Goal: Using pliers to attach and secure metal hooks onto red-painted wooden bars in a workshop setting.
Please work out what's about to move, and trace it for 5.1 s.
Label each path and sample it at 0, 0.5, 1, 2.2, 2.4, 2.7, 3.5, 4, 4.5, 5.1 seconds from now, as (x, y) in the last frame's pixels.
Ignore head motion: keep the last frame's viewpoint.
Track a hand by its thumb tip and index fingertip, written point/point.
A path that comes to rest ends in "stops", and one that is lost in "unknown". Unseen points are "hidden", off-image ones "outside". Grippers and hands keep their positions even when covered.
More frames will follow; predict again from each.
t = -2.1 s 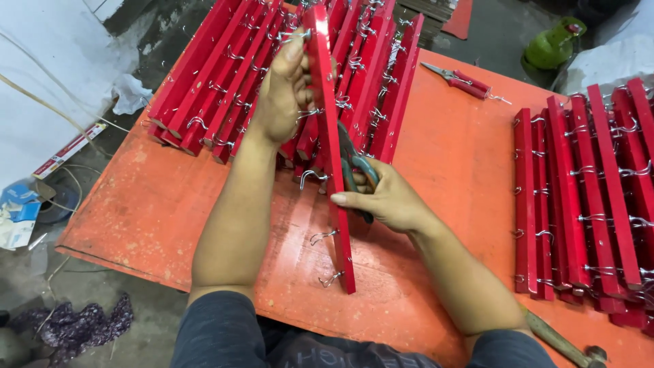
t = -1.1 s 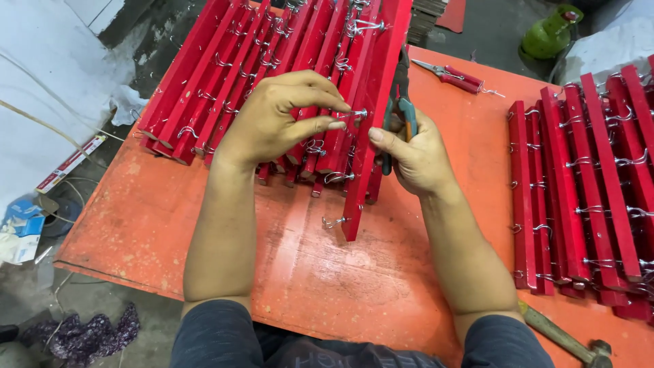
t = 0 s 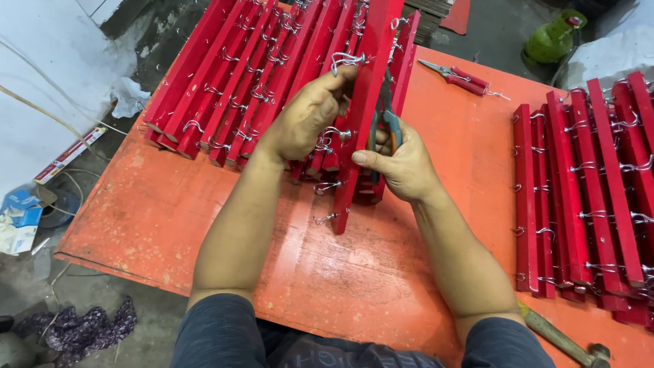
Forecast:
teal-handled pliers: (385, 118) (379, 125) (374, 117) (401, 161) (396, 164) (371, 183) (385, 172) (378, 116) (407, 90) (443, 104)
red wooden bar with hooks: (366, 97) (360, 100) (351, 97) (353, 101) (352, 102) (340, 101) (329, 113) (345, 119) (379, 100) (428, 83)
left hand: (335, 102)/(368, 74) (357, 122)/(375, 89) (376, 124)/(374, 103) (377, 130)/(369, 131) (374, 130)/(366, 137) (365, 119)/(363, 106) (336, 71)/(348, 81) (322, 50)/(327, 59) (309, 89)/(303, 25) (374, 134)/(350, 90)
right hand: (353, 157)/(362, 124) (348, 165)/(355, 127) (341, 165)/(362, 144) (409, 171)/(401, 177) (399, 164)/(412, 188) (384, 163)/(379, 211) (388, 176)/(371, 197) (365, 145)/(358, 123) (411, 92)/(380, 103) (460, 95)/(411, 97)

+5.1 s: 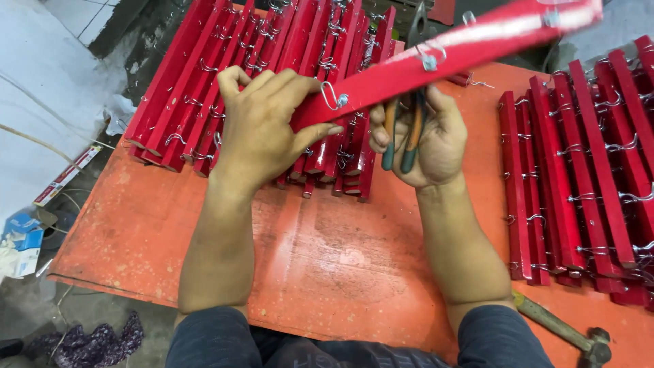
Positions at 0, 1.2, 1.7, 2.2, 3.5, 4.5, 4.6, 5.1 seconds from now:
teal-handled pliers: (411, 97) (366, 122) (353, 118) (337, 121) (347, 96) (320, 128) (325, 126) (341, 118)
red wooden bar with hooks: (393, 78) (337, 100) (319, 102) (290, 100) (270, 90) (283, 94) (280, 91) (310, 80)
left hand: (346, 132)/(318, 91) (295, 89)/(297, 101) (317, 138)/(309, 75) (318, 139)/(305, 95) (299, 105)/(286, 73) (300, 86)/(289, 55) (300, 85)/(290, 56) (336, 77)/(323, 54)
right hand: (426, 87)/(379, 93) (339, 147)/(342, 142) (322, 158)/(335, 136) (314, 159)/(325, 150) (351, 111)/(361, 120) (323, 113)/(331, 157) (321, 125)/(325, 150) (318, 151)/(339, 141)

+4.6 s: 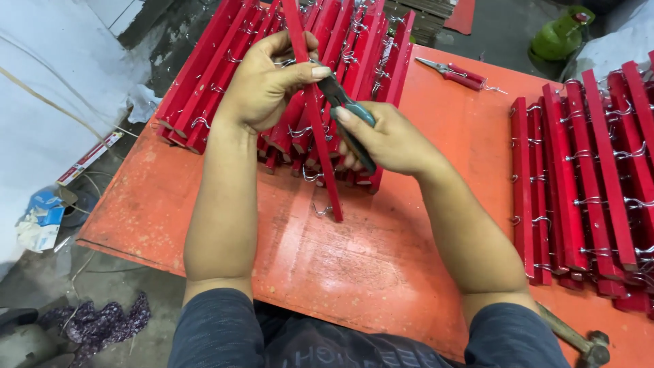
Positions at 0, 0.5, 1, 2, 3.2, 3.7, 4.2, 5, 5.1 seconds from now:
teal-handled pliers: (344, 110) (359, 106) (364, 116) (343, 131) (397, 30) (391, 26) (388, 23) (325, 67) (329, 82)
red wooden bar with hooks: (306, 77) (333, 67) (345, 71) (317, 90) (309, 91) (311, 81) (312, 89) (299, 86) (295, 85)
left hand: (324, 71)/(317, 45) (359, 63)/(347, 44) outside/(299, 13) outside (331, 27)/outside (327, 2)/outside (319, 11)/(302, 8) (303, 5)/outside outside
right hand: (341, 109)/(342, 134) (336, 135)/(355, 127) (339, 144)/(363, 136) (318, 165)/(324, 142) (400, 42)/(392, 58) unknown

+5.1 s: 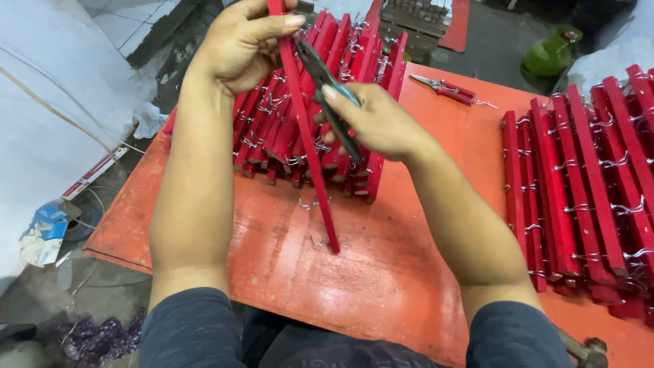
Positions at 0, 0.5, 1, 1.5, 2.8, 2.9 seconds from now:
teal-handled pliers: (328, 94) (354, 137) (396, 115) (386, 99) (353, 116) (353, 116)
red wooden bar with hooks: (296, 97) (290, 104) (354, 130) (354, 112) (277, 77) (277, 78)
left hand: (297, 21)/(290, 8) (224, 37)/(219, 4) (283, 140)/(275, 117) (301, 151)/(280, 151) (269, 104)/(259, 97) (270, 105)/(259, 97)
right hand: (323, 91)/(321, 110) (338, 178)/(370, 163) (404, 145)/(401, 121) (386, 116)/(390, 88) (354, 134)/(352, 134) (353, 135)/(351, 133)

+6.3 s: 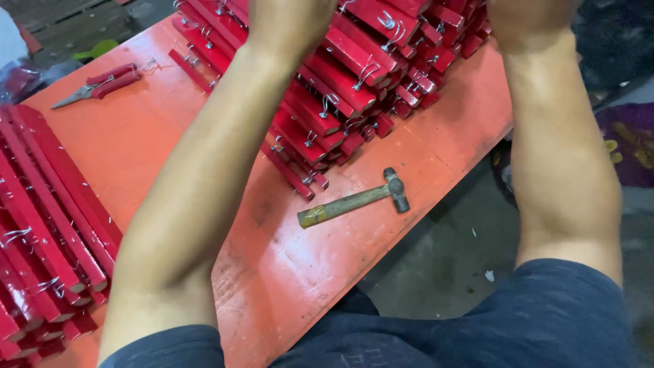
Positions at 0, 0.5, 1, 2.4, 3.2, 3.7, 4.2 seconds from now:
left hand: (294, 2)/(288, 16) (80, 39)/(86, 56) outside outside outside outside outside

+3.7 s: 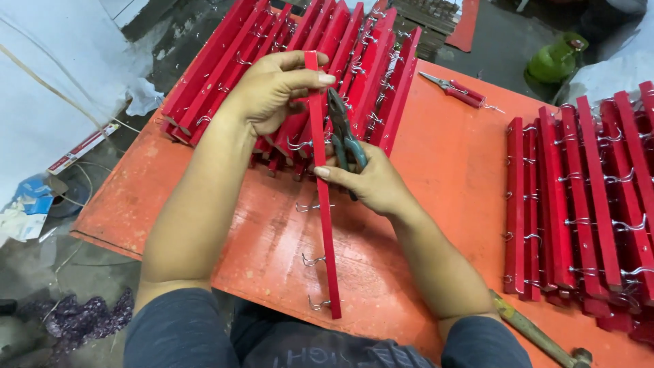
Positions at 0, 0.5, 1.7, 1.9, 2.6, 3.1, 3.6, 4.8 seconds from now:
teal-handled pliers: (344, 141) (378, 133) (372, 145) (347, 160) (340, 161) (384, 130) (394, 126) (388, 138)
red wooden bar with hooks: (323, 189) (319, 212) (319, 222) (315, 223) (321, 212) (356, 173) (361, 167) (326, 193)
left hand: (331, 80)/(329, 62) (333, 125)/(329, 91) (325, 131)/(325, 101) (318, 129)/(317, 101) (315, 104)/(313, 83) (328, 111)/(340, 112) (332, 109)/(344, 121) (350, 168)/(346, 129)
right hand: (318, 172)/(323, 158) (384, 139)/(372, 147) (370, 127)/(371, 154) (353, 141)/(342, 169) (328, 181)/(325, 168) (356, 156)/(364, 137) (361, 153)/(372, 125) (384, 148)/(378, 159)

